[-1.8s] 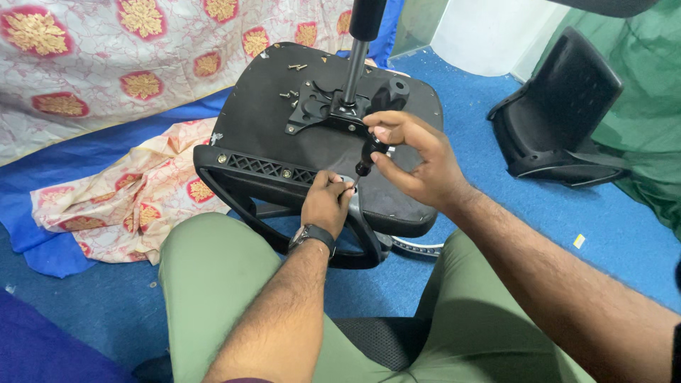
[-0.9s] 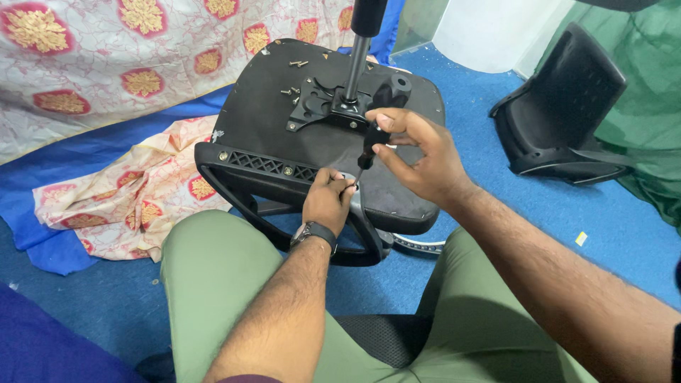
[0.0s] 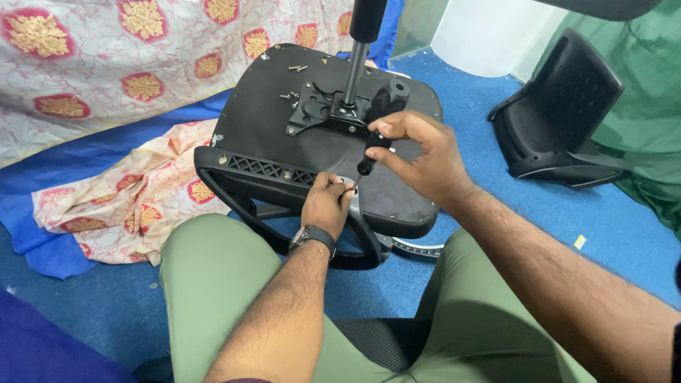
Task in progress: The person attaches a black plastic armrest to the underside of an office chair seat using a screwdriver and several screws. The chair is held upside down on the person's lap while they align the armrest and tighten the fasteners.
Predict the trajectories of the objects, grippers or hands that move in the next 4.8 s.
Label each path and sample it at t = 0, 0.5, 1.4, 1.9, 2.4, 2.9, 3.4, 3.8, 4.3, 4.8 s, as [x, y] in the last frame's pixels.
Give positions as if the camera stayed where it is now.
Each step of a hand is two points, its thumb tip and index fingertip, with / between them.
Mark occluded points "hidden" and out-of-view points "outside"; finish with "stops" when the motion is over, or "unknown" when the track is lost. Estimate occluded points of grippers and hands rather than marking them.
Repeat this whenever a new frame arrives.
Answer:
left hand: [352, 193]/[352, 185] [352, 193]/[352, 185] [352, 193]/[351, 185] [351, 194]/[350, 186] [351, 193]/[351, 185] [350, 193]/[351, 185] [350, 193]/[350, 185] [348, 193]/[350, 184] [338, 190]/[346, 178] [340, 191]/[346, 186]
right hand: [373, 156]/[389, 137] [367, 156]/[383, 138] [366, 152]/[387, 140] [369, 150]/[395, 138] [374, 147]/[395, 132] [375, 147]/[395, 135] [378, 144]/[395, 133] [376, 145]/[394, 131] [382, 145]/[395, 130] [367, 148]/[385, 138]

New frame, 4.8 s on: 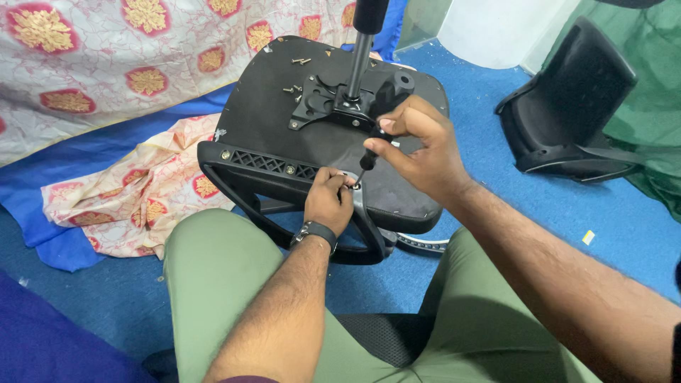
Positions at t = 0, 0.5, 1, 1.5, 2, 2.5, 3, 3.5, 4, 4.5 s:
black-handled screwdriver: [373, 150] [376, 150] [370, 149] [367, 148] [375, 128] [385, 124] [386, 133] [381, 128] [383, 128] [383, 136]
left hand: [346, 188]/[352, 183] [345, 188]/[352, 184] [346, 187]/[353, 184] [345, 187]/[352, 180] [395, 128]/[382, 106] [389, 139]/[384, 106] [404, 130]/[402, 116] [402, 128]/[390, 119] [405, 129]/[389, 124] [408, 140]/[401, 127]
right hand: [372, 144]/[390, 134] [371, 144]/[396, 133] [370, 147]/[389, 137] [372, 144]/[389, 136] [387, 129]/[391, 123] [395, 149]/[394, 98] [376, 146]/[374, 114] [375, 142]/[374, 112] [373, 146]/[374, 124] [378, 141]/[378, 122]

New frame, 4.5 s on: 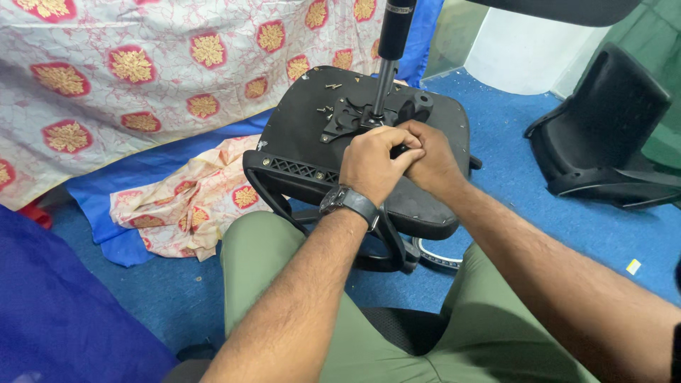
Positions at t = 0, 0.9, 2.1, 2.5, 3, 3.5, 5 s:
left hand: [419, 154]/[413, 142] [405, 142]/[409, 128] [411, 146]/[410, 133] [412, 144]/[410, 131] [411, 144]/[412, 132] [408, 147]/[407, 134] [407, 143]/[408, 128]

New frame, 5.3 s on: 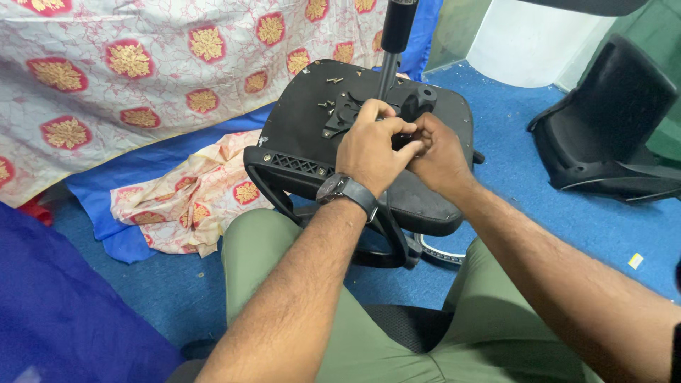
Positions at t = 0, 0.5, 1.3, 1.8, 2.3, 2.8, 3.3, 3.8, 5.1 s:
left hand: [415, 144]/[410, 131] [413, 141]/[412, 129] [413, 144]/[401, 138] [403, 143]/[406, 124] [411, 147]/[409, 133] [400, 143]/[402, 135] [408, 146]/[402, 135] [404, 145]/[399, 136] [399, 142]/[400, 127]
right hand: [396, 156]/[404, 135] [396, 154]/[398, 135] [390, 158]/[411, 145] [393, 156]/[391, 136] [393, 153]/[404, 140] [396, 154]/[397, 136] [390, 157]/[399, 138] [394, 158]/[387, 141] [386, 153]/[393, 139]

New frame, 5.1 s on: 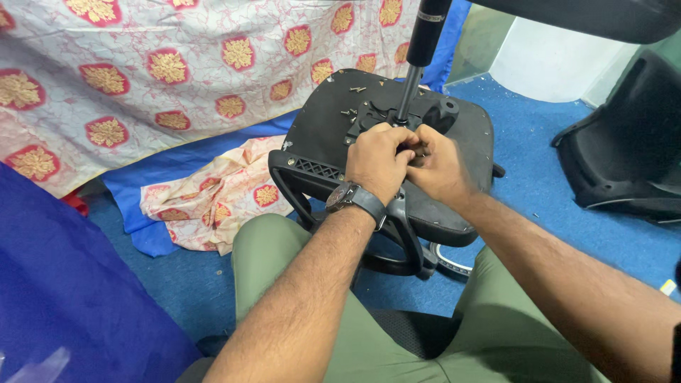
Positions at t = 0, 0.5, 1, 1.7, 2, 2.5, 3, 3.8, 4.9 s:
black-handled screwdriver: [408, 151] [412, 150] [413, 150] [431, 154] [420, 155] [415, 158] [413, 161] [417, 167] [419, 166]
left hand: [413, 153]/[415, 139] [416, 152]/[411, 142] [414, 148]/[409, 142] [430, 161]/[438, 138] [426, 159]/[431, 146] [427, 156]/[417, 152] [423, 163]/[427, 149] [425, 162]/[420, 156] [428, 167]/[421, 159]
right hand: [400, 164]/[408, 150] [401, 158]/[409, 142] [407, 165]/[401, 150] [428, 159]/[439, 155] [426, 173]/[428, 150] [416, 174]/[407, 154] [416, 170]/[431, 158] [417, 178]/[406, 158] [419, 182]/[409, 154]

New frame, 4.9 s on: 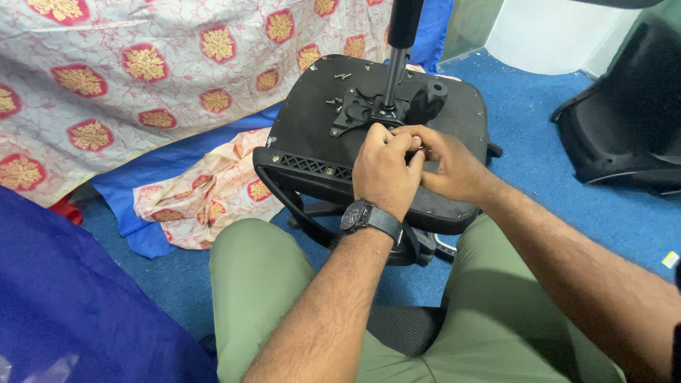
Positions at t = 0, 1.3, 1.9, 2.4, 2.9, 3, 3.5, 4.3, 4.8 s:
black-handled screwdriver: [413, 152] [406, 162] [400, 161] [467, 156] [469, 165] [470, 163] [484, 157] [488, 178] [470, 211]
black plastic armrest: [322, 176] [322, 176] [322, 176] [319, 174] [313, 167] [310, 164] [289, 143] [312, 91] [317, 87]
small metal screw: hidden hidden hidden [384, 189] [377, 185] [372, 183] [332, 173] [304, 116] [304, 113]
left hand: [423, 153]/[415, 145] [423, 159]/[418, 150] [421, 168]/[419, 152] [430, 208]/[420, 178] [415, 233]/[410, 199] [416, 225]/[404, 195] [384, 199]/[355, 180] [412, 212]/[417, 185] [441, 247]/[458, 234]
right hand: [413, 169]/[402, 140] [413, 167]/[410, 145] [406, 173]/[411, 149] [461, 153]/[474, 143] [459, 167]/[471, 153] [460, 167]/[471, 153] [469, 160]/[481, 147] [480, 154]/[483, 159] [465, 191]/[469, 195]

